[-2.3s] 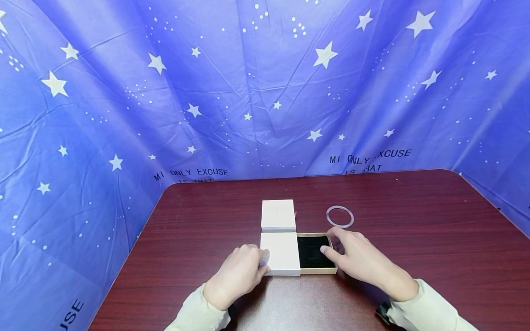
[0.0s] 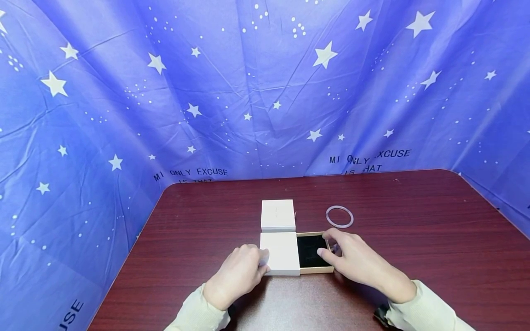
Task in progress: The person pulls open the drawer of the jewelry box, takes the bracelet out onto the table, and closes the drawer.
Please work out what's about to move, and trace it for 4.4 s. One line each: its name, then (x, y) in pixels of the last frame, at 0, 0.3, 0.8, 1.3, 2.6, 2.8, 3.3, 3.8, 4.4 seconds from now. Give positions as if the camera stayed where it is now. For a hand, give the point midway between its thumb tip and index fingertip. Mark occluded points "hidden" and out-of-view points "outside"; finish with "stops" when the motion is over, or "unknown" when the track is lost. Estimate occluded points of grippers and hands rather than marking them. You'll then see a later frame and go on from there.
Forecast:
tan jewelry box drawer with black lining: (314, 252) (313, 252) (311, 252) (308, 253) (306, 253) (305, 253) stops
right hand: (328, 246) (327, 245) (324, 248) (322, 250) (316, 258) (316, 259) (313, 262) (311, 265) (309, 267)

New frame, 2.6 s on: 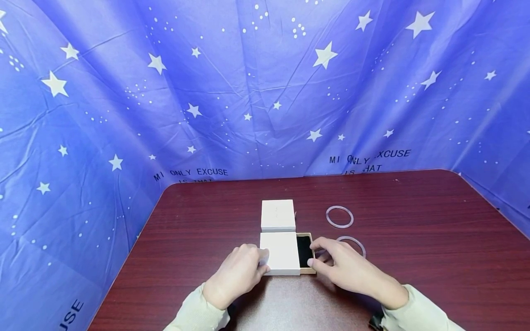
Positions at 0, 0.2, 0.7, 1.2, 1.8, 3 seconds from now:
right hand: (316, 258) (316, 259) (313, 261) (311, 265) (309, 267) (308, 281)

